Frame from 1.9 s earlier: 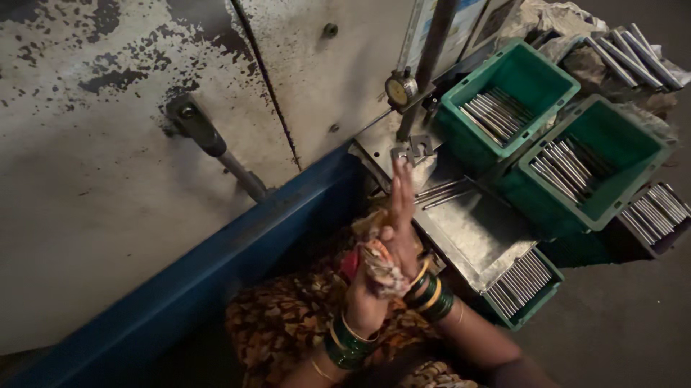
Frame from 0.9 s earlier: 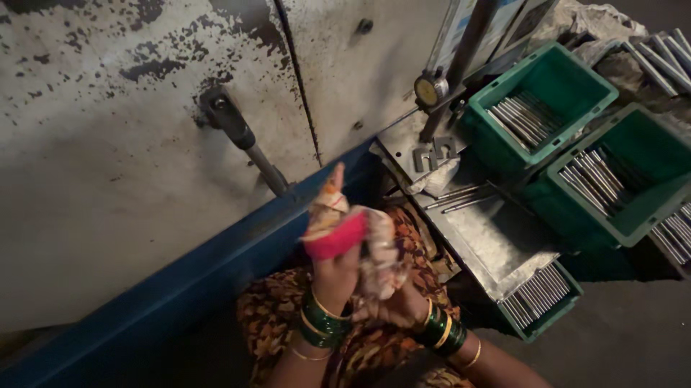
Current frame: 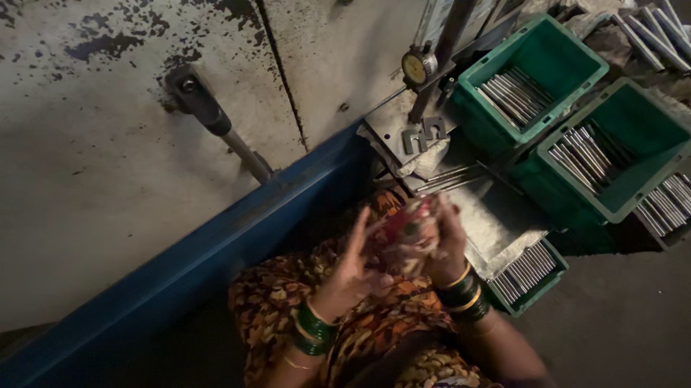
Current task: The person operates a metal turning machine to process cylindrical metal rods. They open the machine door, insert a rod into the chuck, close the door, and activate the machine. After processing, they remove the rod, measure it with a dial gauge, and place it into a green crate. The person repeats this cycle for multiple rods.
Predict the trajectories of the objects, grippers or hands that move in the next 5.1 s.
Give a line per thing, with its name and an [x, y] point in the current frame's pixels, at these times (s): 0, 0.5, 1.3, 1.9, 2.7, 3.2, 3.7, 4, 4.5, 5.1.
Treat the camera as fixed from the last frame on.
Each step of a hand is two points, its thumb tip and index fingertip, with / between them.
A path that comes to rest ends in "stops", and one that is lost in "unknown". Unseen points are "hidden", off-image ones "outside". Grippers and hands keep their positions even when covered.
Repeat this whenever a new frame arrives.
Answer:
floral cloth rag: [408, 235] [353, 259] [345, 267] [336, 241] [480, 219] [480, 216] [484, 231] stops
sliding machine door with handle: [135, 110] [135, 110] [135, 110] [135, 110] [135, 110] [135, 110] [148, 118] [133, 110] [135, 107] [93, 97]
left hand: [386, 283]/[363, 205] [339, 254]/[353, 223] [325, 240]/[346, 245] [303, 228]/[324, 212] [338, 239]/[359, 238] [237, 186]/[214, 166] [252, 134]/[259, 165] [258, 138]/[262, 167] [258, 136]/[263, 164] [264, 133]/[266, 158]
right hand: [442, 206]/[423, 200] [384, 270]/[345, 246] [351, 292]/[340, 271] [354, 279]/[350, 239] [460, 218]/[464, 211] [465, 230]/[478, 206] [486, 182]/[492, 178] [483, 176]/[487, 175] [485, 173]/[486, 170] [495, 165]/[504, 156]

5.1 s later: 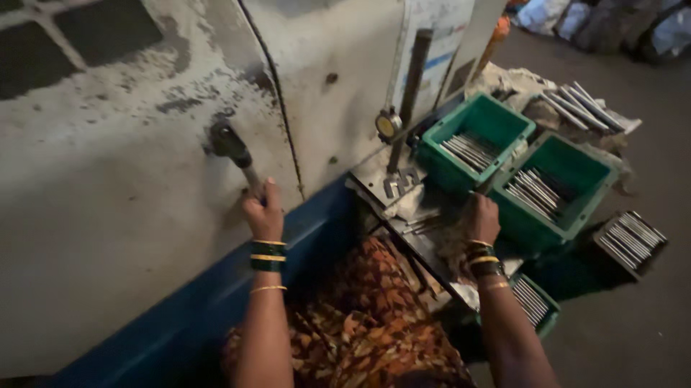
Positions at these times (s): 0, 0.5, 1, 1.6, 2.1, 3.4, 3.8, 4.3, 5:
steel rod: [475, 194] [417, 211] [361, 227] [378, 222] [383, 216] [394, 219] stops
sliding machine door with handle: [140, 151] [116, 154] [128, 141] [174, 153] [183, 153] [181, 158] stops
right hand: [467, 202]/[472, 193] [406, 193]/[402, 207] [354, 237]/[350, 225] [360, 227]/[364, 226] [369, 219]/[363, 217] [386, 215]/[375, 213] [387, 215]/[377, 213] [393, 208]/[380, 212] [394, 214]/[379, 220]

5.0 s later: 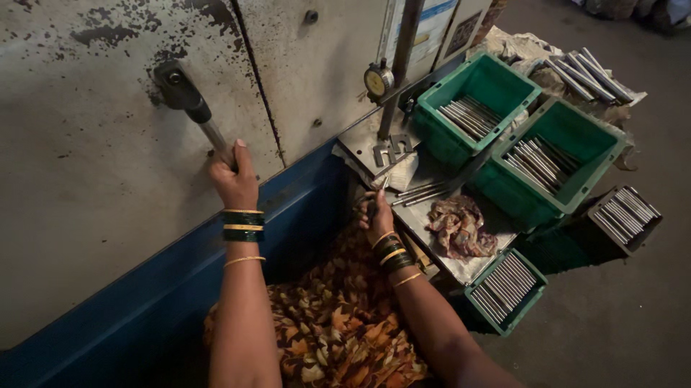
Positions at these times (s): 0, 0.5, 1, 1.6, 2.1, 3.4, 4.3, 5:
steel rod: [383, 185] [383, 185] [385, 185] [387, 183] [383, 195] [375, 194] stops
sliding machine door with handle: [114, 106] [119, 106] [115, 106] [114, 106] [117, 105] [106, 106] [98, 106] [105, 104]
right hand: [381, 182]/[366, 189] [383, 179]/[365, 185] [386, 175]/[366, 183] [388, 174]/[366, 183] [368, 191]/[366, 191] [357, 199]/[361, 184] [352, 201]/[356, 190] [351, 200]/[355, 189]

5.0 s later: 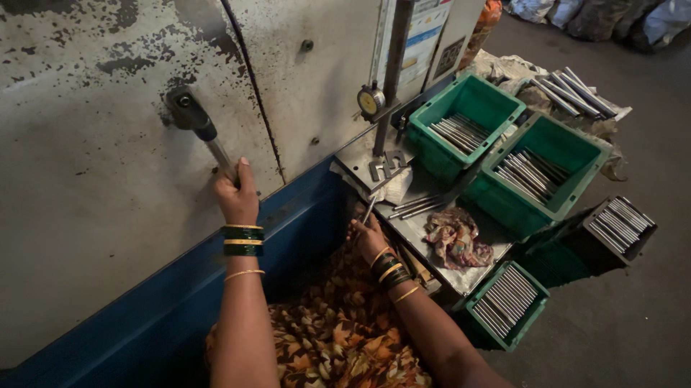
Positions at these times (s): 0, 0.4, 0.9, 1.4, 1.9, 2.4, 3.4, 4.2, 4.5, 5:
steel rod: [368, 210] [367, 211] [367, 212] [360, 211] [348, 207] [346, 209] [359, 208] [352, 208] [348, 209] [335, 213]
sliding machine door with handle: [119, 127] [118, 127] [117, 127] [102, 127] [87, 120] [82, 122] [84, 130] [82, 123] [88, 126] [89, 120]
right hand: [349, 215]/[353, 204] [348, 216]/[352, 202] [348, 216]/[351, 203] [342, 215]/[344, 202] [337, 212]/[338, 201] [339, 217]/[340, 198] [353, 218]/[354, 207] [348, 219]/[347, 209] [344, 220]/[344, 209] [333, 224]/[331, 212]

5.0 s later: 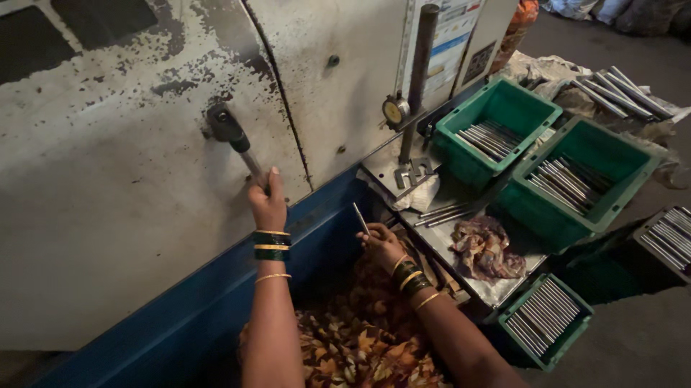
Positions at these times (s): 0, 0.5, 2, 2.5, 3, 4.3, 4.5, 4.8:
steel rod: [361, 220] [361, 221] [363, 217] [376, 206] [383, 208] stops
right hand: [359, 230]/[357, 218] [358, 231]/[356, 219] [362, 229]/[359, 216] [372, 219]/[369, 210] [375, 214]/[374, 210] [368, 221]/[368, 214] stops

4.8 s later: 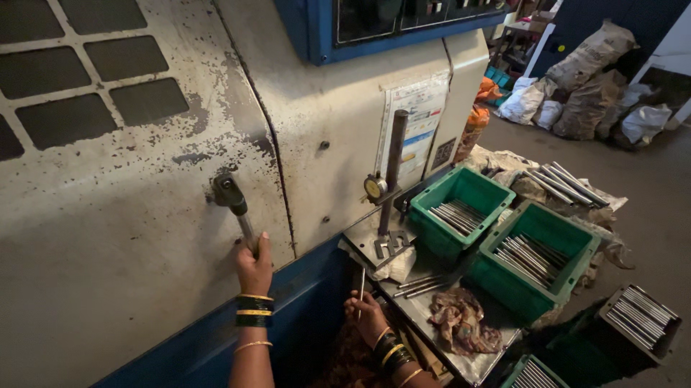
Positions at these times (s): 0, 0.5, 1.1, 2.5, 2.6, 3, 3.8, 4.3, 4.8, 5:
steel rod: [362, 286] [361, 286] [363, 286] [361, 286] [360, 286] [361, 287] [361, 289] [367, 279] [377, 278] [385, 283]
sliding machine door with handle: [136, 194] [137, 195] [135, 192] [135, 192] [133, 193] [131, 194] [117, 198] [78, 221] [34, 249] [20, 253]
left hand: [267, 235]/[266, 254] [266, 235]/[266, 253] [265, 235]/[264, 250] [271, 236]/[264, 252] [271, 236]/[263, 252] [271, 236]/[263, 250] [266, 237]/[258, 253] [237, 256]/[239, 274] [206, 273]/[209, 286] [196, 283]/[196, 293]
right hand: [350, 296]/[350, 287] [350, 295]/[349, 287] [353, 296]/[352, 289] [350, 296]/[350, 288] [350, 296]/[349, 288] [350, 297]/[349, 287] [351, 302]/[349, 291] [369, 297]/[364, 280] [393, 280]/[388, 273] [400, 277]/[396, 268]

